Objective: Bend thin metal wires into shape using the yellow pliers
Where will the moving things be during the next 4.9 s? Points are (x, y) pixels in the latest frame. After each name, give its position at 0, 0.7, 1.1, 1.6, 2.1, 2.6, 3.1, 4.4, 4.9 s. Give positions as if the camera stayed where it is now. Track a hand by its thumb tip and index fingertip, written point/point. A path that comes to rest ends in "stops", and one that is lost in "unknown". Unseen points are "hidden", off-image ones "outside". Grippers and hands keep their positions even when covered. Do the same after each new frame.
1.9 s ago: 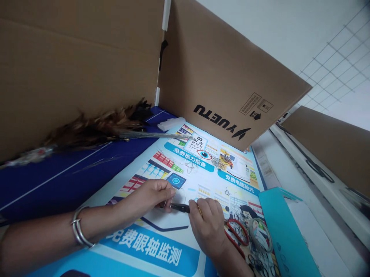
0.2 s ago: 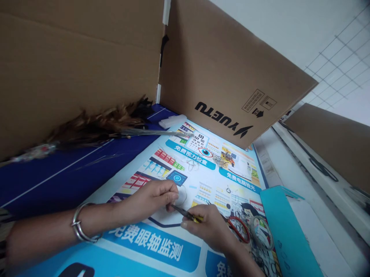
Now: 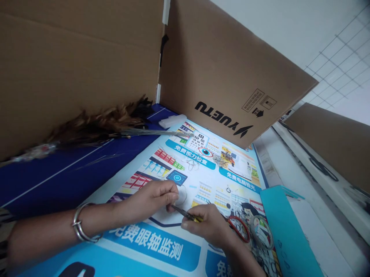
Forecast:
yellow-handled pliers: (189, 215) (189, 208) (192, 205) (185, 206) (184, 206) (184, 207) stops
thin metal wire: (172, 203) (171, 198) (174, 194) (170, 199) (170, 200) (170, 201) (169, 203) stops
left hand: (179, 194)/(174, 203) (179, 189)/(173, 198) (179, 186)/(172, 194) (180, 187)/(172, 196) (180, 189)/(170, 196) (180, 192)/(171, 197) (181, 194)/(171, 198) stops
right hand: (183, 226)/(185, 231) (186, 213)/(187, 212) (191, 205)/(190, 202) (194, 209)/(189, 199) (194, 208)/(190, 199) (194, 209)/(190, 199) stops

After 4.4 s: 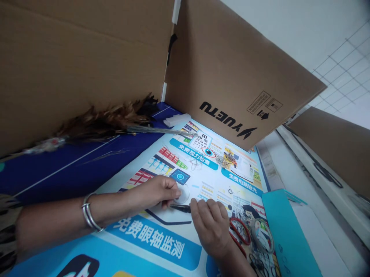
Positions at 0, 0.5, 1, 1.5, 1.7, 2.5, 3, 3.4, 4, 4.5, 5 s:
yellow-handled pliers: (186, 209) (186, 209) (186, 211) (186, 215) (186, 216) (189, 221) (191, 207) (192, 206) (194, 207) (200, 199) (189, 206)
thin metal wire: (172, 202) (172, 203) (172, 202) (170, 205) (170, 205) (178, 215) (179, 194) (182, 196) (182, 197) hidden hidden
left hand: (187, 195)/(175, 200) (186, 194)/(174, 199) (185, 194)/(173, 198) (182, 196)/(172, 204) (180, 196)/(171, 205) (178, 208)/(175, 215) (181, 187)/(172, 198) (182, 193)/(178, 202) (182, 193)/(177, 204) (173, 244)/(166, 255) (173, 233)/(169, 242)
right hand: (198, 212)/(192, 200) (197, 211)/(192, 201) (193, 210)/(190, 205) (188, 216)/(190, 220) (187, 221)/(191, 226) (183, 233)/(184, 235) (184, 214)/(185, 214) (185, 212)/(188, 215) (186, 210)/(189, 214) (194, 204)/(197, 193) (183, 212)/(184, 199)

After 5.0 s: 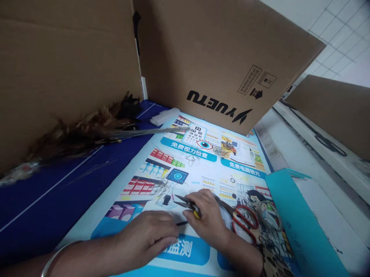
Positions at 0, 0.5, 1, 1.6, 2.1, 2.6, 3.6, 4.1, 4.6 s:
left hand: (176, 236)/(175, 244) (175, 240)/(172, 247) (162, 234)/(164, 234) (147, 216)/(160, 207) (148, 221)/(159, 210) (149, 216)/(160, 205) (148, 216)/(157, 211) (147, 212)/(162, 211) (156, 212)/(162, 211)

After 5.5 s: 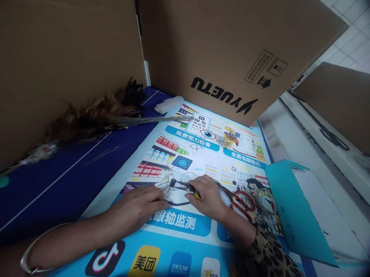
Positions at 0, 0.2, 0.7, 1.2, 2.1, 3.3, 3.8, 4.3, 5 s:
tangle of bent wire pieces: (166, 187) (165, 188) (166, 191) (167, 192) (168, 197) stops
left hand: (159, 202)/(168, 206) (156, 206)/(169, 207) (157, 219)/(170, 218) (159, 215)/(170, 213) (159, 221)/(173, 218) (157, 225)/(173, 214) (156, 226)/(172, 215) (158, 222)/(171, 214) (158, 211)/(167, 204)

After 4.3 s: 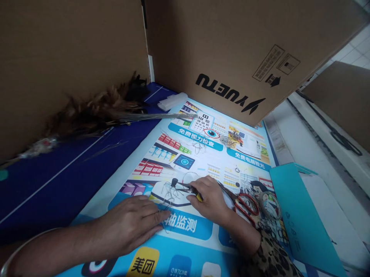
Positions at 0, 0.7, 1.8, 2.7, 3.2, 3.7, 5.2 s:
yellow-handled pliers: (193, 190) (193, 190) (192, 190) (194, 190) (193, 190) (193, 189) (193, 169)
thin metal wire: hidden hidden hidden hidden hidden (176, 153) (178, 163)
left hand: (158, 223)/(172, 215) (159, 212)/(168, 204) (164, 187)/(172, 183) (161, 178)/(160, 184) (173, 161)/(176, 158) (172, 156)/(172, 159) (176, 162)/(178, 164)
right hand: (188, 196)/(188, 186) (188, 196)/(188, 186) (187, 196)/(188, 186) (188, 197)/(188, 187) (189, 196)/(189, 187) (189, 197)/(189, 186) (200, 177)/(197, 168)

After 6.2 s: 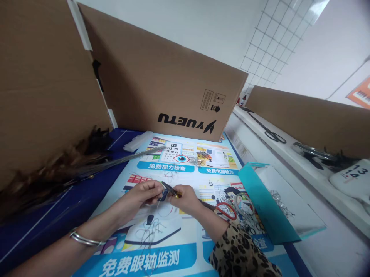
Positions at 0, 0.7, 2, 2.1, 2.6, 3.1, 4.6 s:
yellow-handled pliers: (173, 191) (173, 190) (179, 185) (179, 185) (178, 189) (178, 189) (185, 193)
left hand: (164, 187)/(159, 195) (161, 193)/(158, 199) (157, 189)/(157, 183) (158, 190)/(158, 187) (157, 188)/(157, 196) (155, 188)/(155, 196) (162, 196)/(158, 201)
right hand: (169, 199)/(169, 198) (169, 195)/(168, 194) (173, 190)/(172, 190) (173, 190)/(172, 191) (175, 191)/(173, 193) (179, 192)/(177, 191) (186, 196)/(189, 196)

